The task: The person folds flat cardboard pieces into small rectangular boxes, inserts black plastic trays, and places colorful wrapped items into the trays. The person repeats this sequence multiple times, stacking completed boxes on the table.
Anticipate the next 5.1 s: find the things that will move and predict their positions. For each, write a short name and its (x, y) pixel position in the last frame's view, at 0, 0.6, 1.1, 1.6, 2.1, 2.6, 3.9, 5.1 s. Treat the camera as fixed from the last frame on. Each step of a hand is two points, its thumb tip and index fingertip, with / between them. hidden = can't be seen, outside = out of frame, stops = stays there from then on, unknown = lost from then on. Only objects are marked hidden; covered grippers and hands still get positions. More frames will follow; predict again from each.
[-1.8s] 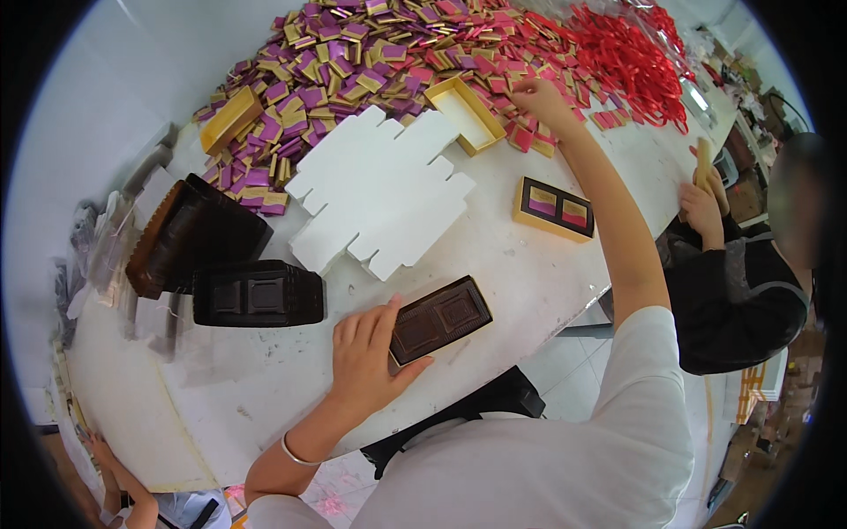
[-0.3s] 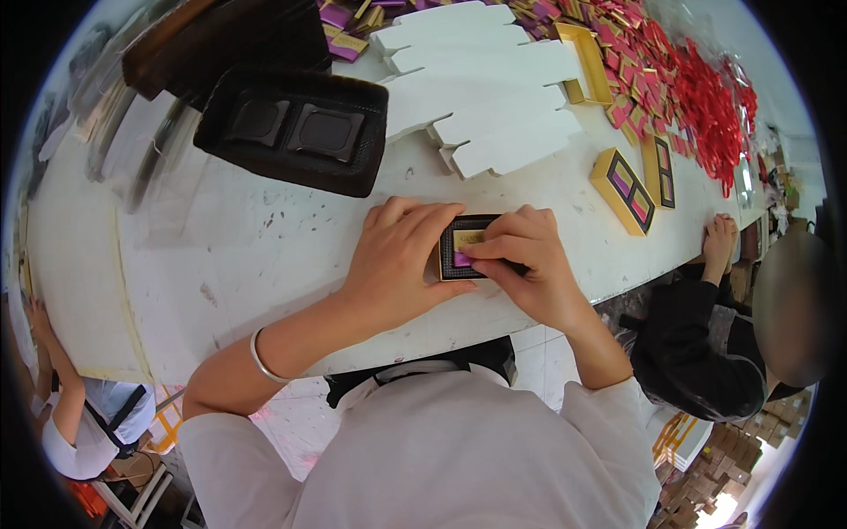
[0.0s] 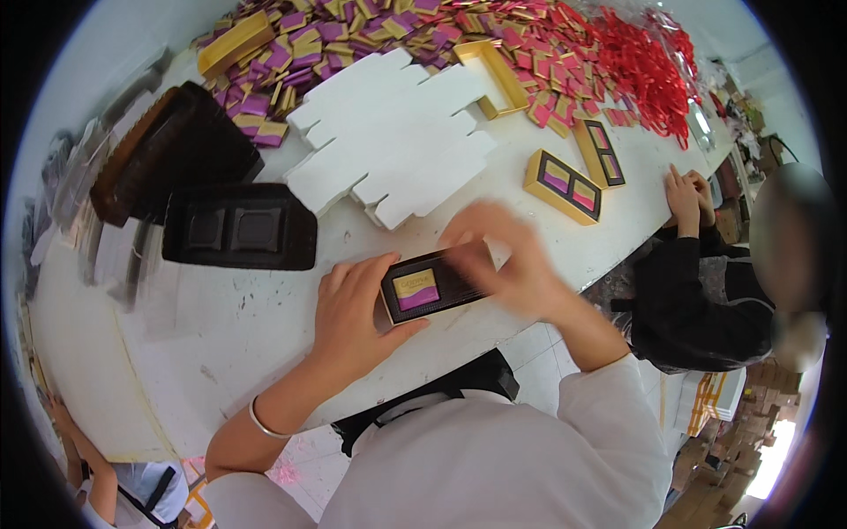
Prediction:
gold box with black tray: (434, 286) (439, 284) (441, 284) (439, 286) (459, 283) (570, 188) (632, 154) (632, 154)
purple and gold wrapped chocolate: (416, 290) (415, 290) (419, 287) (420, 291) (435, 287) (567, 183) hidden hidden
pink and gold wrapped chocolate: hidden (565, 103) (472, 275) (465, 278) (483, 277) (595, 191) hidden hidden
gold cardboard box: hidden hidden hidden hidden hidden hidden (405, 318) (436, 292)
black plastic tray: hidden hidden hidden hidden hidden hidden (235, 230) (458, 317)
left hand: (421, 324)/(396, 256) (419, 322)/(397, 255) (420, 322)/(403, 256) (422, 324)/(413, 261) (433, 322)/(434, 256) (497, 296)/(516, 251) (421, 331)/(415, 276) (404, 337)/(410, 272)
right hand: (462, 241)/(457, 232) (566, 109)/(561, 93) (481, 282)/(469, 261) (466, 285)/(465, 248) (481, 314)/(474, 254) (586, 215)/(598, 176) (342, 292)/(323, 257) (482, 336)/(473, 249)

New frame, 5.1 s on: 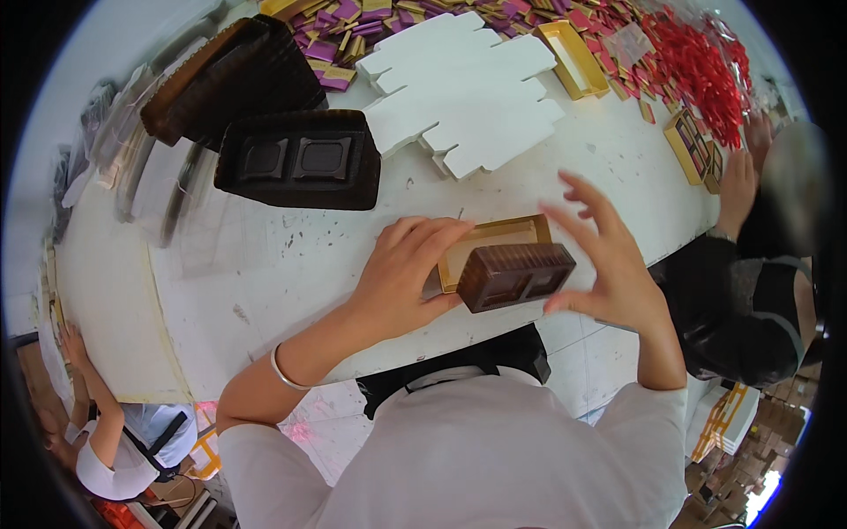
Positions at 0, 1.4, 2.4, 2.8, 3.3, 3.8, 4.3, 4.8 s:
gold cardboard box: (494, 251) (479, 266) (499, 255) (508, 261) (518, 251) (505, 259) (498, 254) (498, 253)
black plastic tray: (516, 276) (486, 260) (506, 246) (510, 250) (516, 245) (509, 252) (506, 247) (503, 248)
purple and gold wrapped chocolate: hidden hidden (458, 4) (508, 242) (494, 254) (473, 264) (472, 254) (476, 256)
left hand: (454, 295)/(471, 226) (453, 299)/(468, 228) (481, 287)/(480, 219) (489, 286)/(480, 213) (492, 281)/(491, 213) (486, 285)/(487, 218) stops
right hand: (536, 301)/(539, 209) (555, 264)/(530, 245) (473, 17)/(478, 14) (541, 219)/(516, 184) (511, 282)/(497, 264) (498, 268)/(487, 259) (618, 102)/(622, 95) (537, 250)/(532, 212)

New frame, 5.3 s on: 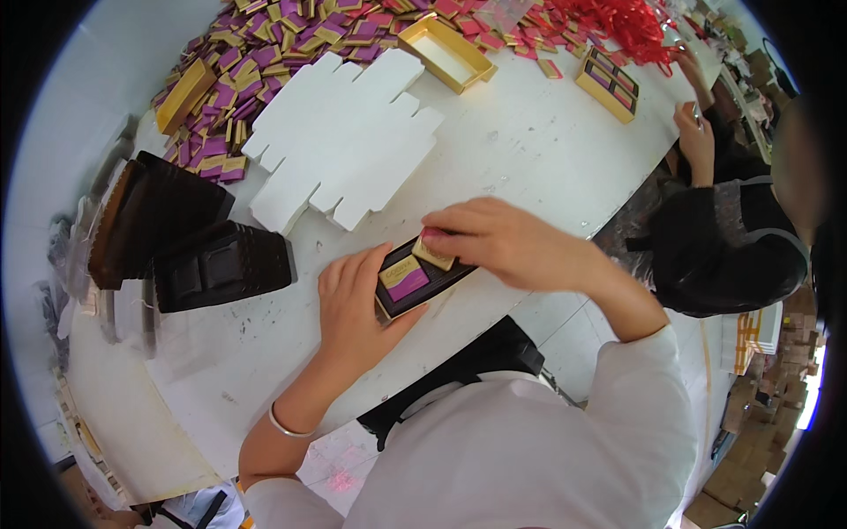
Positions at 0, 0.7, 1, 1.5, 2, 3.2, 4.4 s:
gold cardboard box: (423, 274) (409, 281) (423, 275) (435, 277) (591, 102) stops
black plastic tray: (423, 270) (412, 278) (424, 272) (435, 274) (595, 97) stops
purple and gold wrapped chocolate: (404, 278) (390, 282) (401, 284) (412, 283) (581, 86) stops
pink and gold wrapped chocolate: (435, 247) (438, 235) (453, 263) (458, 263) (608, 109) stops
white and gold folding cardboard box: hidden hidden hidden hidden (334, 141) (332, 134) (417, 307)
left hand: (417, 305)/(391, 245) (405, 308)/(385, 250) (415, 309)/(391, 250) (426, 316)/(397, 247) (420, 311)/(415, 284) (422, 408)/(418, 402) (435, 368)/(426, 352)
right hand: (465, 266)/(431, 242) (448, 248)/(440, 233) (469, 282)/(464, 268) (470, 287)/(456, 257) (476, 163)/(452, 117) (414, 152)/(386, 133) (475, 343)/(464, 329)

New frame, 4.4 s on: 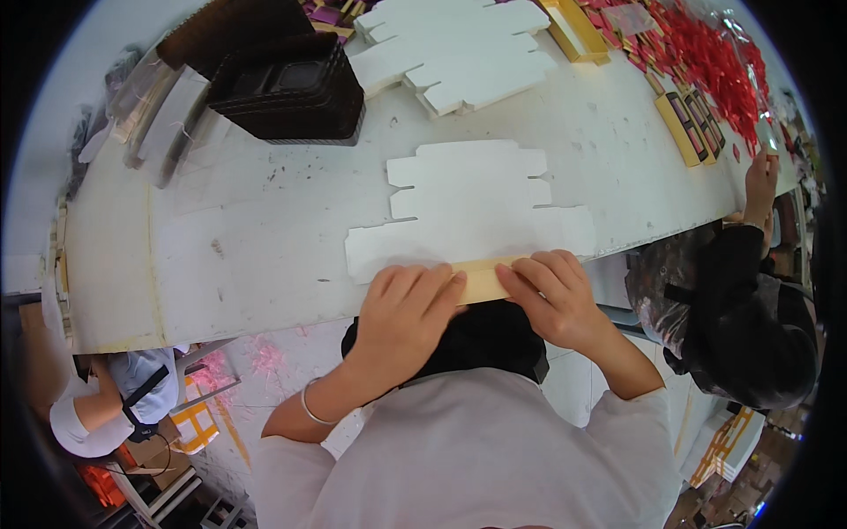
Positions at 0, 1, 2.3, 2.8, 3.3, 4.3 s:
white and gold folding cardboard box: (468, 222) (470, 263) (499, 223) (482, 243) (476, 228) (484, 213)
left hand: (457, 301)/(457, 277) (413, 233)/(432, 201) (472, 289)/(453, 264) (437, 317)/(456, 294) (465, 302)/(463, 286) (487, 288)/(483, 252)
right hand: (507, 295)/(504, 271) (518, 302)/(500, 288) (508, 285)/(495, 256) (496, 323)/(505, 265) (499, 303)/(503, 290) (497, 295)/(505, 277)

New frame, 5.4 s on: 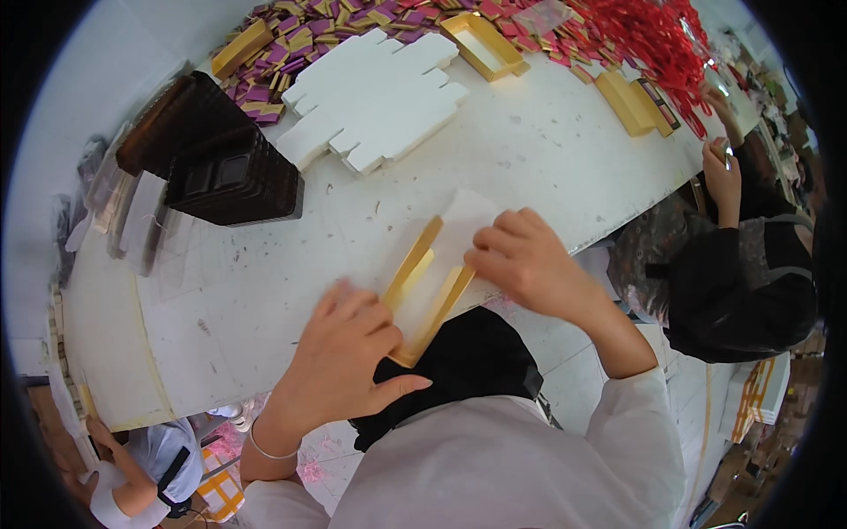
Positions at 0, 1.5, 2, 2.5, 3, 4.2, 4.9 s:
white and gold folding cardboard box: (427, 288) (390, 258) (387, 249) (387, 250) (402, 254) (405, 243) (416, 257)
black plastic tray: hidden hidden hidden hidden (223, 172) (429, 205) (419, 249)
left hand: (408, 359)/(395, 337) (413, 319)/(406, 305) (399, 301)/(396, 278) (403, 323)/(400, 311) (367, 293)/(368, 225) (389, 284)/(361, 206) (390, 295)/(376, 217)
right hand: (480, 284)/(479, 271) (441, 324)/(419, 305) (423, 310)/(419, 297) (438, 310)/(428, 304) (471, 265)/(460, 272) (453, 183)/(480, 174) (455, 285)/(416, 241)

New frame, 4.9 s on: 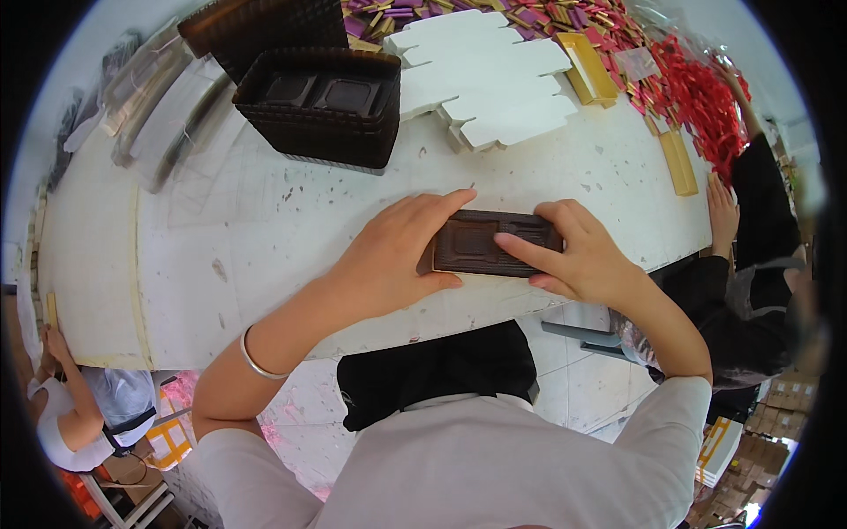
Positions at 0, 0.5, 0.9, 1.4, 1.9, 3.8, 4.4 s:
white and gold folding cardboard box: (495, 249) (486, 249) (489, 241) (505, 223) (501, 212) (526, 214) (502, 231)
black plastic tray: (498, 242) (487, 246) (484, 243) (491, 233) (491, 220) (511, 220) (503, 228)
purple and gold wrapped chocolate: hidden hidden hidden hidden (531, 14) (500, 213) (479, 231)
pink and gold wrapped chocolate: hidden hidden hidden hidden hidden (648, 110) (529, 210)
left hand: (452, 280)/(467, 198) (439, 283)/(458, 206) (438, 280)/(456, 207) (443, 287)/(445, 201) (446, 278)/(448, 195) (432, 283)/(439, 207) (451, 279)/(457, 202)
right hand: (525, 285)/(499, 233) (552, 261)/(527, 243) (518, 332)/(506, 243) (538, 39)/(541, 29) (541, 10)/(538, 13) (648, 110)/(637, 101) (522, 257)/(505, 226)

